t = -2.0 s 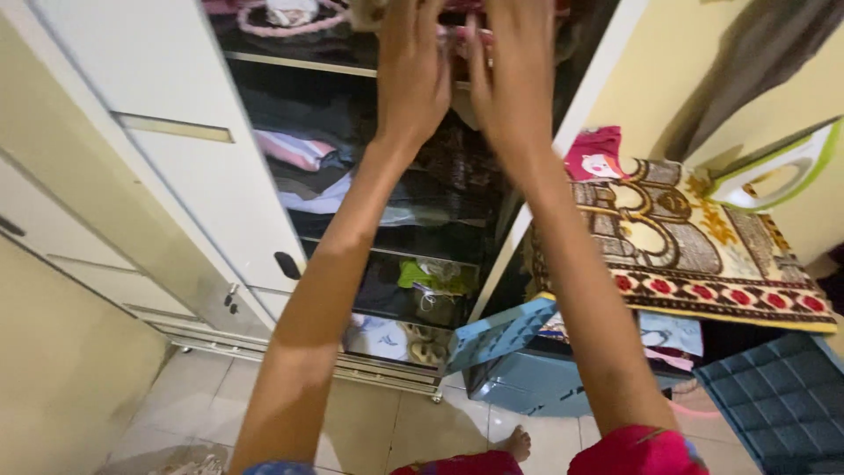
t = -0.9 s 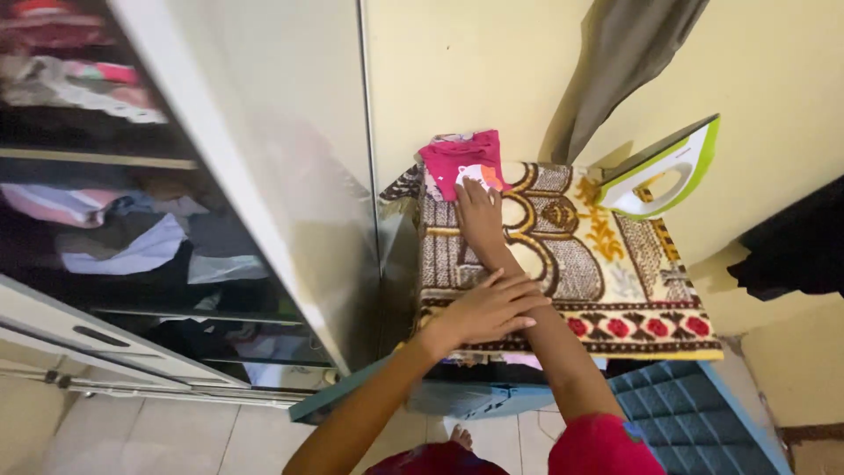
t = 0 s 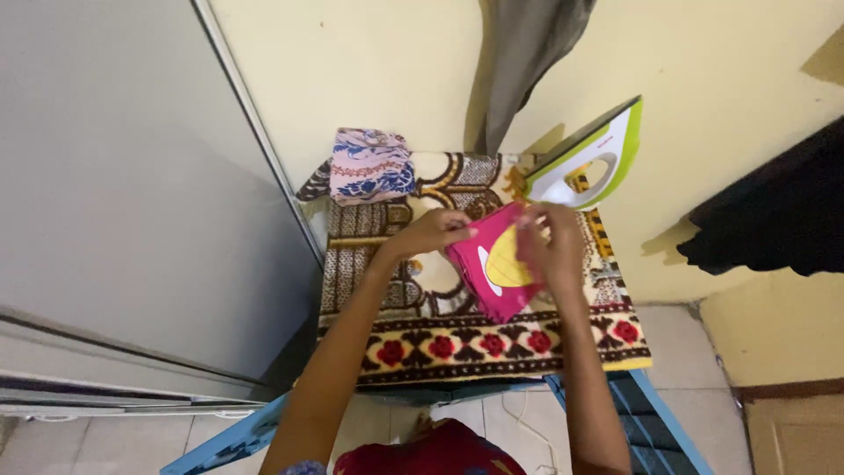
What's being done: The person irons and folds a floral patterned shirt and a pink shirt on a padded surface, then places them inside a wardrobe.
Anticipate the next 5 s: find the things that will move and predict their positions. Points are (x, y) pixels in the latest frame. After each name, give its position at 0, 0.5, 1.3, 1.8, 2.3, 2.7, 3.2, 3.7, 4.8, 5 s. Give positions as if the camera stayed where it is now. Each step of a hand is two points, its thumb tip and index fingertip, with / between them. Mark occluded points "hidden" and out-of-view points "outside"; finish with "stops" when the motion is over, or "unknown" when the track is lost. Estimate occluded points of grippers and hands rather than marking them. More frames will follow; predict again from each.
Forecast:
pink shirt: (498, 261) (508, 212) (514, 220) (528, 242) (496, 236) (499, 257) (494, 263) (502, 241) (498, 253) (498, 253)
green and white iron: (591, 164) (591, 164) (591, 164) (591, 164) (591, 164) (591, 164) (591, 164) (591, 164) (585, 104) (586, 159)
left hand: (477, 239)/(476, 236) (467, 199)/(472, 189) (446, 232)/(455, 214) (431, 174)/(439, 173) (435, 238)/(405, 196) (401, 272)/(393, 238) (422, 196)/(405, 173) (448, 250)/(422, 213) (435, 180)/(421, 183) (435, 175)/(425, 179)
right hand: (521, 223)/(530, 208) (523, 218)/(528, 201) (567, 225)/(576, 205) (618, 207)/(619, 191) (568, 260)/(591, 258) (581, 281)/(594, 263) (526, 248)/(527, 221) (523, 264)/(517, 231) (588, 111)/(611, 103) (555, 164)/(598, 145)

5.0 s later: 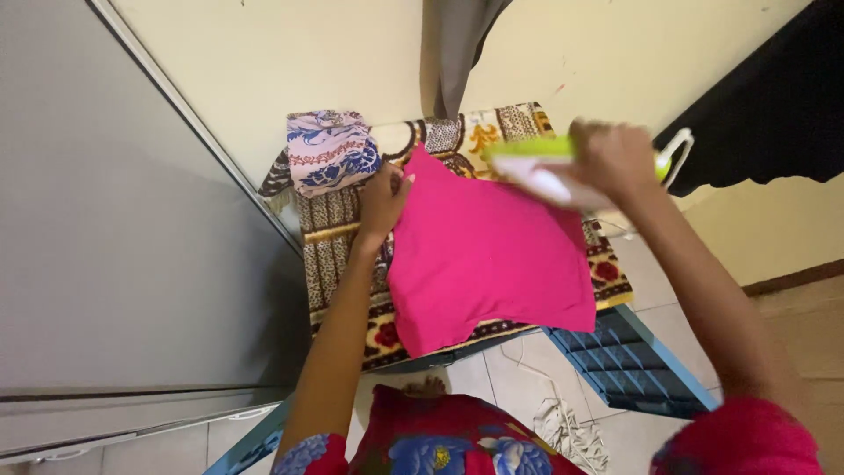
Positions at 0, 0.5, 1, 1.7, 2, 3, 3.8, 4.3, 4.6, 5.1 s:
green and white iron: (570, 169) (529, 198) (513, 198) (547, 217) (492, 200) (481, 206) (478, 199) (448, 167) (453, 193) (477, 228)
left hand: (413, 179)/(402, 183) (405, 185)/(403, 186) (404, 183)/(409, 166) (404, 180)/(410, 171) (407, 182)/(404, 167) (399, 188)/(410, 173) (396, 189)/(399, 157) (396, 195)/(385, 180) stops
right hand: (536, 166)/(579, 145) (497, 208)/(534, 182) (479, 215)/(513, 191) (519, 232)/(547, 200) (462, 213)/(498, 186) (450, 211)/(487, 191) (450, 198)/(493, 187) (419, 169)/(457, 153) (421, 189)/(454, 169) (457, 241)/(485, 209)

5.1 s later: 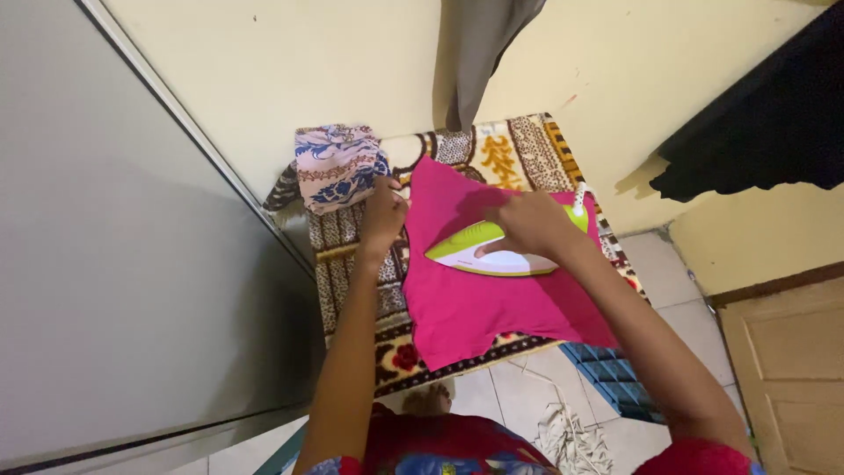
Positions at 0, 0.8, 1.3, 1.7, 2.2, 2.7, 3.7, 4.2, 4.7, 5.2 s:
green and white iron: (505, 245) (489, 243) (559, 243) (563, 218) (592, 274) (537, 292) (477, 279) (530, 263) (489, 251) (485, 271)
left hand: (406, 201)/(396, 187) (423, 200)/(407, 183) (448, 205)/(454, 198) (482, 219)/(461, 183) (482, 221)/(462, 184) (436, 204)/(423, 175) (420, 197)/(410, 174) stops
right hand: (476, 253)/(504, 220) (461, 260)/(485, 228) (525, 256)/(538, 220) (531, 209)/(563, 187) (564, 284)/(578, 249) (508, 305)/(521, 264) (447, 293)/(473, 257) (493, 278)/(512, 241) (452, 260)/(474, 224) (451, 283)/(479, 248)

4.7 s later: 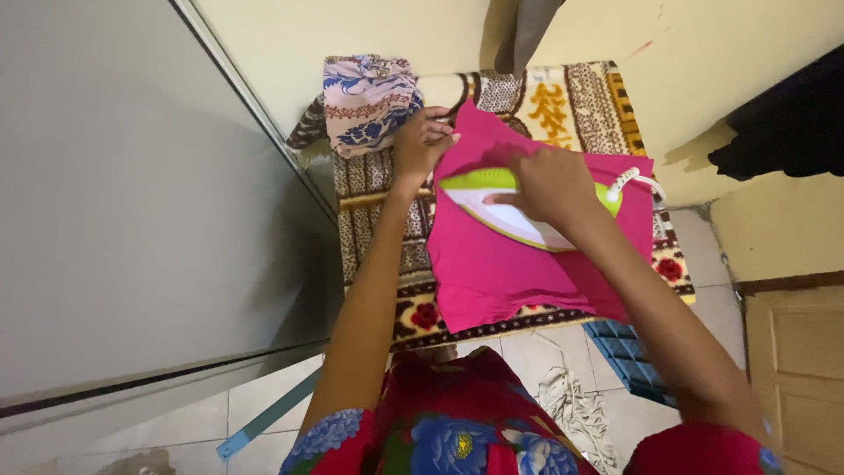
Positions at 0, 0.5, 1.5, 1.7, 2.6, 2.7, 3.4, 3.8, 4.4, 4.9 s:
green and white iron: (525, 206) (517, 227) (605, 108) (603, 91) (602, 180) (621, 156) (623, 211) (617, 214) (617, 224) (606, 259)
left hand: (457, 136)/(446, 111) (457, 135)/(446, 112) (459, 131)/(465, 122) (456, 129)/(465, 119) (485, 150)/(478, 116) (486, 152)/(479, 115) (520, 218)/(516, 217) (598, 287)/(603, 277) (521, 280)/(535, 265) (494, 296)/(497, 279)
right hand: (484, 212)/(511, 175) (480, 236)/(513, 201) (571, 124)/(593, 77) (568, 98)/(599, 56) (565, 189)/(599, 155) (578, 163)/(615, 132) (584, 215)/(613, 177) (578, 218)/(607, 181) (577, 224)/(600, 184) (575, 272)/(595, 231)

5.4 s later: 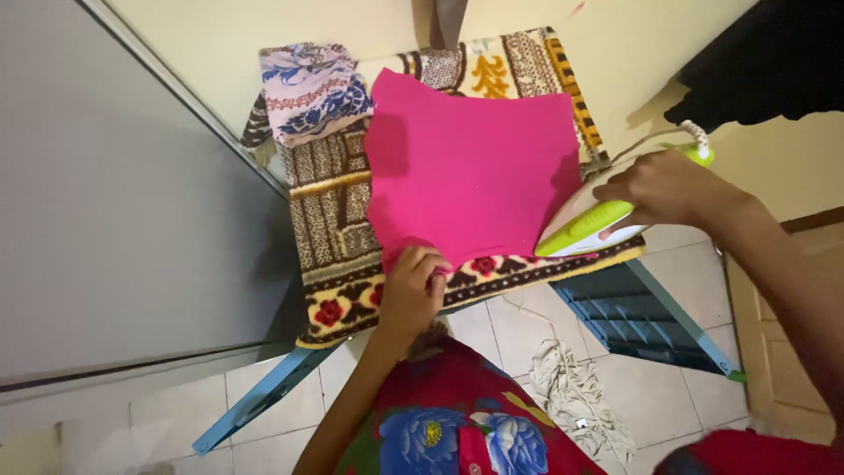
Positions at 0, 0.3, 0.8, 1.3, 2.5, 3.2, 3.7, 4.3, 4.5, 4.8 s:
green and white iron: (613, 211) (574, 219) (541, 216) (519, 199) (423, 207) (494, 206) (521, 131) (552, 41) (571, 10) (571, 30)
left hand: (437, 275)/(443, 266) (433, 273)/(440, 272) (392, 242)/(364, 248) (378, 243)/(364, 248) (346, 248)/(327, 230) (412, 166)/(409, 117) (470, 199)/(437, 147) (470, 206)/(441, 156) (469, 207)/(442, 157) (428, 196)/(440, 180)
right hand: (599, 241)/(590, 199) (561, 244)/(554, 198) (518, 234)/(540, 194) (499, 214)/(518, 173) (427, 238)/(418, 196) (490, 240)/(471, 199) (487, 140)/(516, 102) (524, 61)/(548, 25) (553, 14)/(581, 12) (595, 23)/(593, 26)

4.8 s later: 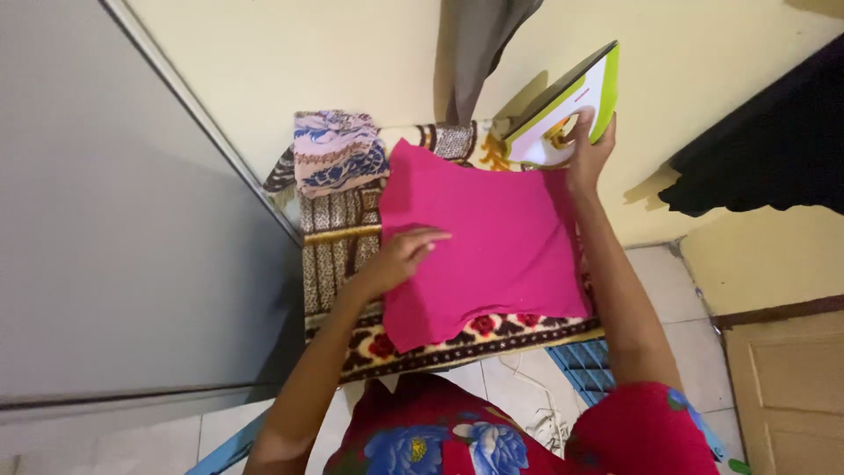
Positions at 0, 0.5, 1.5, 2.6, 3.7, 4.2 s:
pink shirt: (479, 241) (477, 236) (472, 218) (473, 248) (479, 267) (477, 264)
left hand: (436, 246)/(448, 233) (381, 306)/(406, 289) (393, 259)/(381, 224) (377, 308)/(385, 295) (379, 243)/(383, 238) (400, 242)/(377, 223)
right hand: (591, 109)/(591, 109) (563, 292)/(564, 276) (546, 261)/(555, 227) (567, 306)/(558, 293) (571, 252)/(559, 237) (501, 253)/(509, 225)

